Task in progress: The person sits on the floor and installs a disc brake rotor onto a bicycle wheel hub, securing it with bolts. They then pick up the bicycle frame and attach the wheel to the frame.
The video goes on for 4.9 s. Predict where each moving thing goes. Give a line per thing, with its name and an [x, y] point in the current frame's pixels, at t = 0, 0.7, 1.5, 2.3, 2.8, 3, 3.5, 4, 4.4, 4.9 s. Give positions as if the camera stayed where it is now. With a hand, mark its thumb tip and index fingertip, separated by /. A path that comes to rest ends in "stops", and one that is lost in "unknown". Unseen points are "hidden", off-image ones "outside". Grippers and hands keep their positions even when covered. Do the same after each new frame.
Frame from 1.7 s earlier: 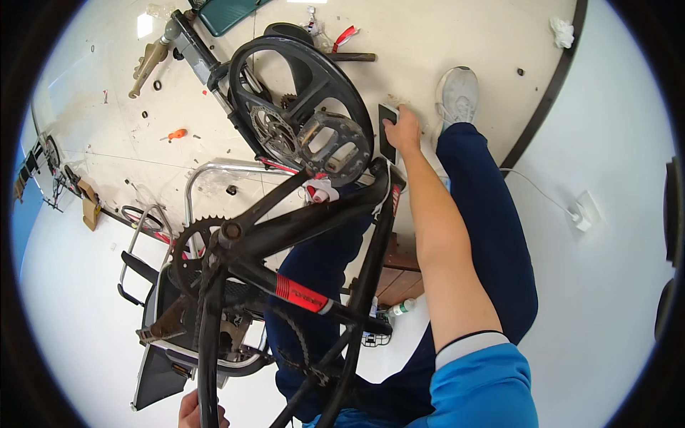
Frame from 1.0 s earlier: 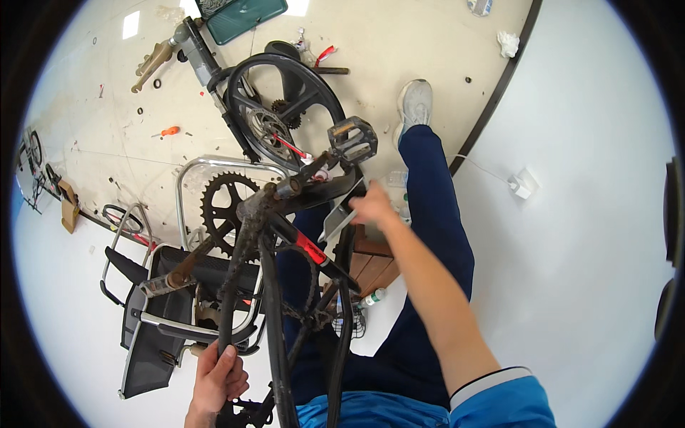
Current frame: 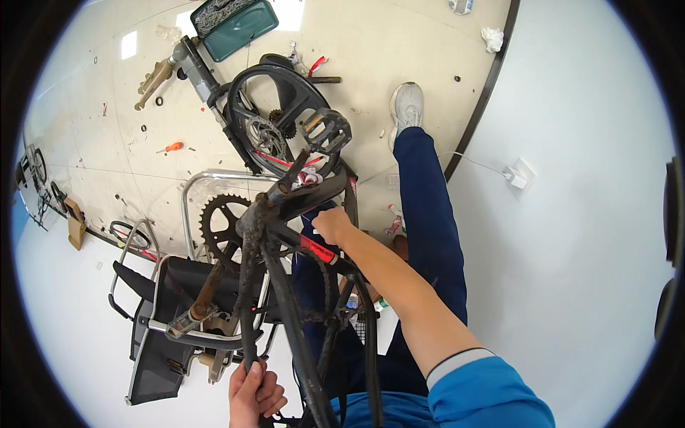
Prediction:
black bicycle frame with crank and pedals: [273, 235] [262, 214] [279, 221] [348, 295] [372, 355] outside hidden hidden hidden hidden
left hand: [260, 360]/[264, 377] [226, 351]/[232, 363] [244, 348]/[244, 362] [353, 327]/[354, 326] [390, 376]/[383, 359] outside/[406, 393] unknown
right hand: [330, 232]/[324, 228] [301, 190]/[304, 185] [313, 211]/[314, 198] [411, 356]/[410, 370] [459, 419]/[468, 424] outside unknown

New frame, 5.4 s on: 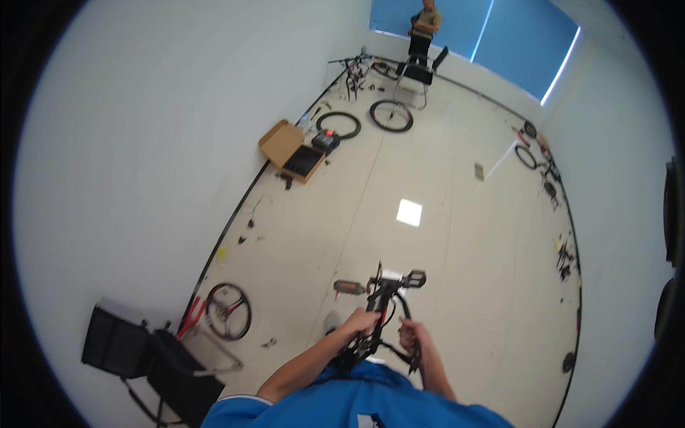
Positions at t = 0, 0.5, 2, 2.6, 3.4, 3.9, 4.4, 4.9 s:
black bicycle frame with crank and pedals: [383, 300] [405, 187] [378, 68] [363, 58] [356, 73] [358, 73] [359, 74] [356, 91]
left hand: [381, 316]/[374, 326] [401, 197]/[397, 205] [376, 77]/[372, 75] [361, 64]/[358, 63] [355, 77]/[355, 76] [358, 77]/[359, 77] [359, 78]/[360, 77] [364, 72]/[362, 74]
right hand: [402, 318]/[412, 329] [419, 193]/[427, 201] [384, 67]/[390, 68] [367, 56]/[374, 56] [360, 67]/[364, 68] [364, 69]/[367, 70] [366, 68]/[371, 73] [377, 87]/[379, 90]

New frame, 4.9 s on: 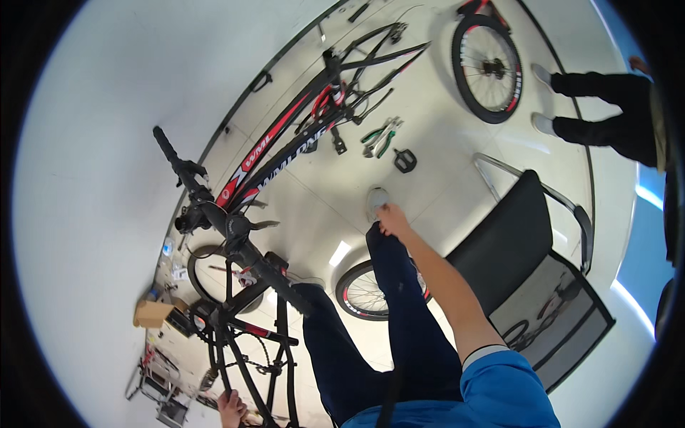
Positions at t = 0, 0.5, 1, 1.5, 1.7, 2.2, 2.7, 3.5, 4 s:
black bicycle frame with crank and pedals: [241, 326] [243, 333] [239, 324] [251, 332] [254, 344] [249, 358] [237, 367] [246, 378] [254, 392]
gray-handled screwdriver: hidden hidden hidden [391, 195] [422, 223] [330, 337] [260, 386] [284, 402] [286, 407]
left hand: [233, 398]/[230, 394] [222, 399]/[227, 406] [225, 400]/[229, 407] [252, 401]/[254, 410] [260, 398]/[262, 405] [259, 378]/[266, 383] [246, 374]/[258, 383] [257, 364]/[261, 359] [258, 381]/[267, 379]
right hand: [374, 211]/[376, 214] [342, 153]/[342, 139] [323, 124]/[329, 110] [394, 200]/[400, 192] [428, 229]/[434, 222] [337, 341]/[340, 333] [269, 394]/[275, 389] [289, 410]/[293, 404] [290, 413]/[297, 407]

